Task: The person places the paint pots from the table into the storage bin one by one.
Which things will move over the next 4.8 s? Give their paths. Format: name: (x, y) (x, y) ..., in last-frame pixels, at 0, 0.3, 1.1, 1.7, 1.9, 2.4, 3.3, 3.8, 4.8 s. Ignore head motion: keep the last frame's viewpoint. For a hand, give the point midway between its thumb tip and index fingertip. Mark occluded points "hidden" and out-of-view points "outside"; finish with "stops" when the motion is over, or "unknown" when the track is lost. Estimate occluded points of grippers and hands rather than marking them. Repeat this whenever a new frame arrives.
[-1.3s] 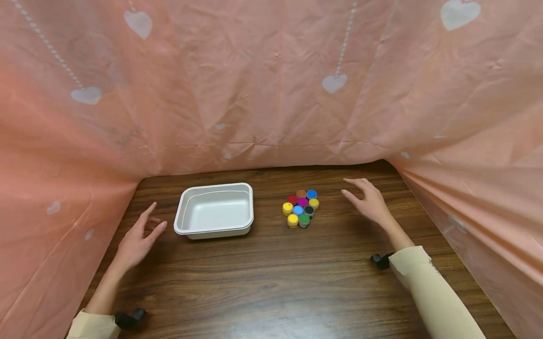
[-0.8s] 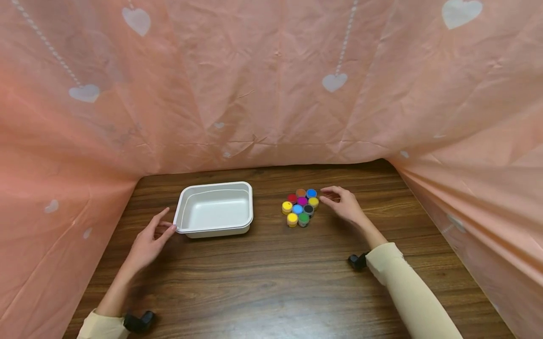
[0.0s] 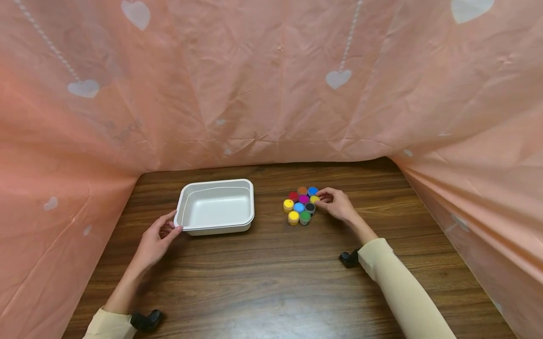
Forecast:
white rectangular storage bin: (216, 206) (216, 206) (217, 206) (217, 207) (218, 207) (218, 207) (221, 206) (224, 207) (229, 210)
yellow paint pot: (315, 201) (315, 200) (315, 200) (315, 201) (315, 200) (317, 200) (289, 188) (266, 186) (221, 193)
left hand: (185, 219) (185, 219) (187, 220) (187, 220) (188, 220) (188, 220) (192, 220) (194, 221) (200, 224)
right hand: (321, 199) (320, 199) (321, 199) (321, 199) (320, 199) (323, 197) (297, 185) (273, 183) (227, 190)

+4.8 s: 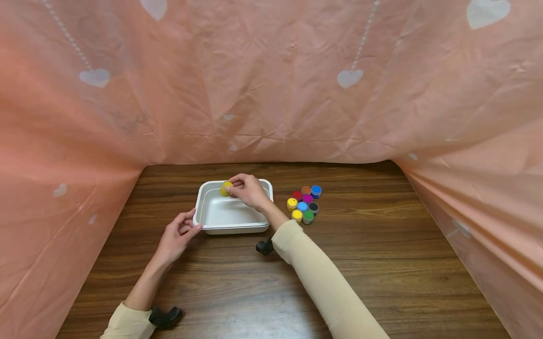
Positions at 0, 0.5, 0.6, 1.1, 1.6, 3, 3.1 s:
yellow paint pot: (227, 188) (218, 193) (217, 194) (216, 200) stops
right hand: (232, 186) (223, 191) (223, 192) (222, 196) (222, 199) (224, 197) (227, 195)

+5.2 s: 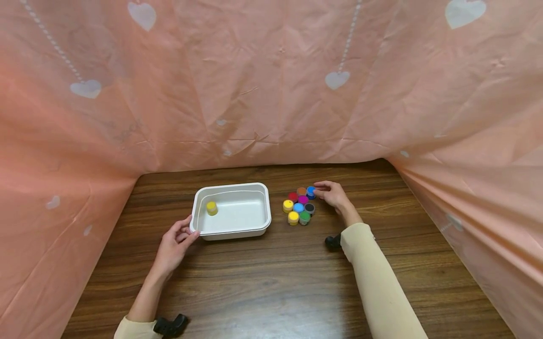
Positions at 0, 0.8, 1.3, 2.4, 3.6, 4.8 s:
blue paint pot: (311, 192) (312, 192) (313, 191) (297, 179) (241, 193) (217, 215)
right hand: (318, 188) (316, 190) (318, 188) (302, 175) (246, 191) (221, 213)

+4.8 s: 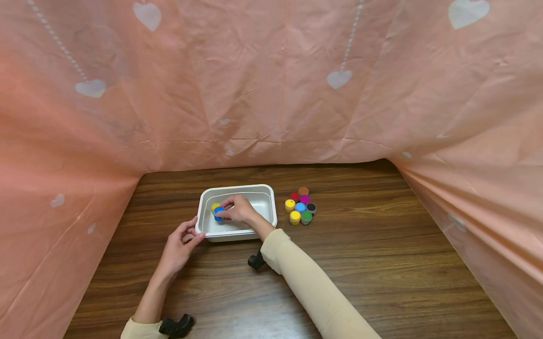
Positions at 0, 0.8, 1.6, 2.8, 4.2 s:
right hand: (223, 212) (224, 217) (224, 216) (244, 195) (313, 184)

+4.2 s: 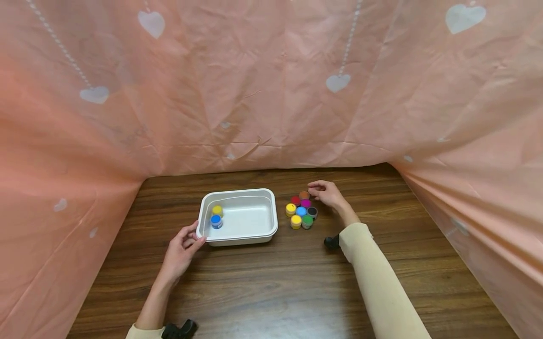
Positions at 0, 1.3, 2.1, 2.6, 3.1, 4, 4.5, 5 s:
brown paint pot: (304, 195) (305, 195) (305, 194) (309, 192) (309, 190) (303, 187) (294, 185) (281, 187)
right hand: (313, 188) (311, 190) (311, 193) (316, 191) (316, 188) (309, 184) (300, 184) (287, 185)

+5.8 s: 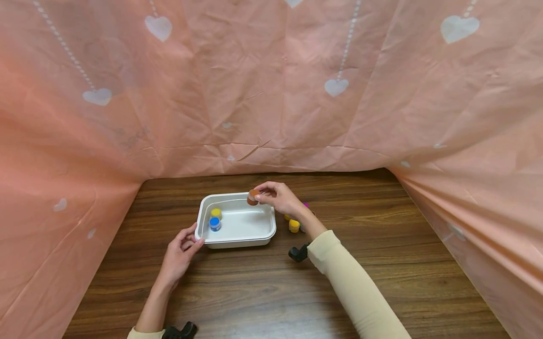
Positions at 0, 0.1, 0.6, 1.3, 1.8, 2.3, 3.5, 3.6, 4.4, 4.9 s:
brown paint pot: (253, 197) (251, 198) (238, 203) (225, 212) (218, 222) (218, 228) (217, 230) stops
right hand: (260, 195) (257, 196) (245, 201) (230, 210) (222, 221) (222, 228) stops

